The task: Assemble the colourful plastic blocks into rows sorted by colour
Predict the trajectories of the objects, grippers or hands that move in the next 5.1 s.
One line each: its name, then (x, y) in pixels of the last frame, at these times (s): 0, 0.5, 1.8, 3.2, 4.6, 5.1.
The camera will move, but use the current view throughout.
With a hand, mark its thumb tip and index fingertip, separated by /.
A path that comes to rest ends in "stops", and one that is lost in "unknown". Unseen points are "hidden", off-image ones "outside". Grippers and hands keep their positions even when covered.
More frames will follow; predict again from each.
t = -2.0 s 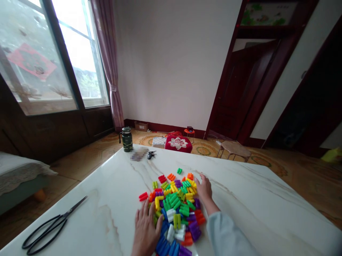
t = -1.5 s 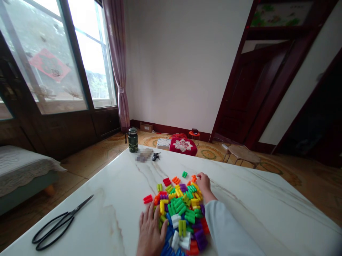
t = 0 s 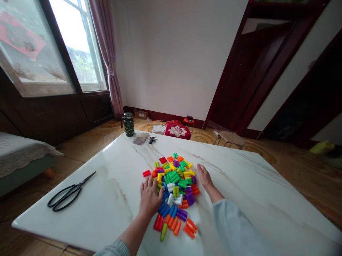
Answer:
pile of colourful plastic blocks: (174, 191) (172, 191) (172, 185) (170, 183) (171, 186) (171, 186)
green plastic block: hidden hidden hidden hidden (194, 182) (201, 192)
left hand: (161, 187)/(157, 179) (160, 196)/(159, 186) (169, 218)/(173, 197) unknown
right hand: (197, 165)/(195, 165) (186, 230)/(192, 211) (184, 204)/(183, 194) (185, 186)/(179, 179) (195, 180)/(193, 179) (204, 193)/(202, 192)

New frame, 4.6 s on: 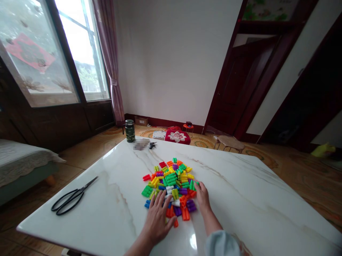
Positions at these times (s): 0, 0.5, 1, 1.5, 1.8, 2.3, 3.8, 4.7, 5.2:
green plastic block: (193, 185) (200, 194) (199, 194) (198, 195) (198, 195) (198, 195) (198, 195) (201, 192) (200, 171)
left hand: (174, 216)/(173, 196) (173, 216)/(173, 196) (169, 190)/(168, 179) (172, 182)/(171, 174) (171, 182)/(170, 174) (173, 184)/(175, 172) (170, 197)/(169, 184) (173, 223)/(176, 199) (171, 223)/(176, 199)
right hand: (194, 183)/(192, 182) (202, 195)/(201, 195) (201, 196)/(199, 193) (201, 196)/(198, 193) (201, 195)/(198, 194) (201, 195)/(199, 194) (201, 195)/(199, 194) (205, 195)/(202, 191) (203, 173)/(202, 170)

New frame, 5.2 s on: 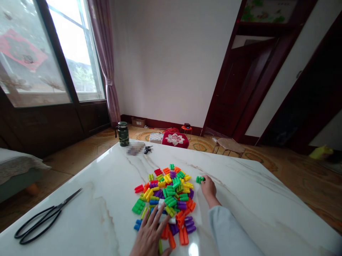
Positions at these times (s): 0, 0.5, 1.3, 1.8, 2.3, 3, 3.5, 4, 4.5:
green plastic block: (176, 183) (176, 183) (176, 183) (172, 188) (170, 186) (204, 194) (206, 182) (204, 179) (202, 177)
right hand: (203, 182)/(201, 179) (201, 180)/(200, 176) (180, 184)/(175, 181) (174, 187)/(171, 183) (170, 189)/(170, 183) (206, 196)/(204, 192) (210, 184)/(208, 181) (207, 181)/(205, 177) (205, 179)/(203, 175)

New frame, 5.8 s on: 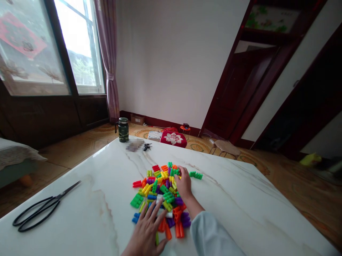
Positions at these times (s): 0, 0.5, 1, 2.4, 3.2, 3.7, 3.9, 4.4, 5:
green plastic block: (176, 173) (197, 186) (195, 177) stops
green plastic block: (178, 172) (178, 172) (178, 172) (178, 172) (178, 172) (178, 172) (178, 172) (174, 171) (197, 182)
right hand: (178, 175)/(176, 170) (200, 189)/(198, 185) (194, 179)/(193, 176) (194, 185)/(189, 178) (198, 185)/(196, 181) (198, 185)/(196, 180) (197, 180)/(194, 177) (174, 174)/(173, 170) (201, 181)/(197, 178)

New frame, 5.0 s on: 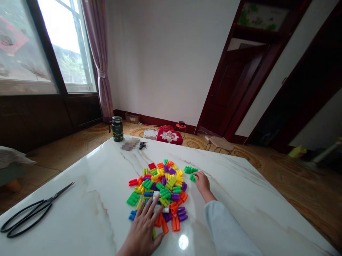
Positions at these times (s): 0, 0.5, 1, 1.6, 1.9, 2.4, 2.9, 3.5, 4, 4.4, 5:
green plastic block: (165, 193) (165, 193) (165, 193) (165, 193) (165, 193) (165, 193) (165, 193) (190, 181) (190, 179) (189, 174) (188, 173)
right hand: (196, 176)/(193, 174) (195, 179)/(195, 176) (198, 176)/(197, 173) (177, 176)/(177, 176) (171, 180)/(173, 178) (163, 184)/(162, 182) (168, 197)/(161, 190) (194, 181)/(192, 177) (189, 182)/(192, 177) (187, 177)/(191, 177) (188, 176)/(186, 178)

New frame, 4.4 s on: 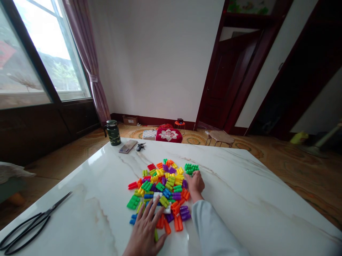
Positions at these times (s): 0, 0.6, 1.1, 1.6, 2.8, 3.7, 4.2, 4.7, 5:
green plastic block: (160, 187) (160, 187) (160, 187) (160, 187) (158, 185) (197, 177) (197, 173) (196, 172) (195, 171)
right hand: (188, 174)/(192, 174) (189, 173)/(187, 176) (188, 173)/(187, 175) (188, 173)/(187, 175) (160, 186)/(160, 182) (198, 180)/(199, 177) (196, 176)/(198, 174) (197, 174)/(198, 173) (196, 173)/(197, 175)

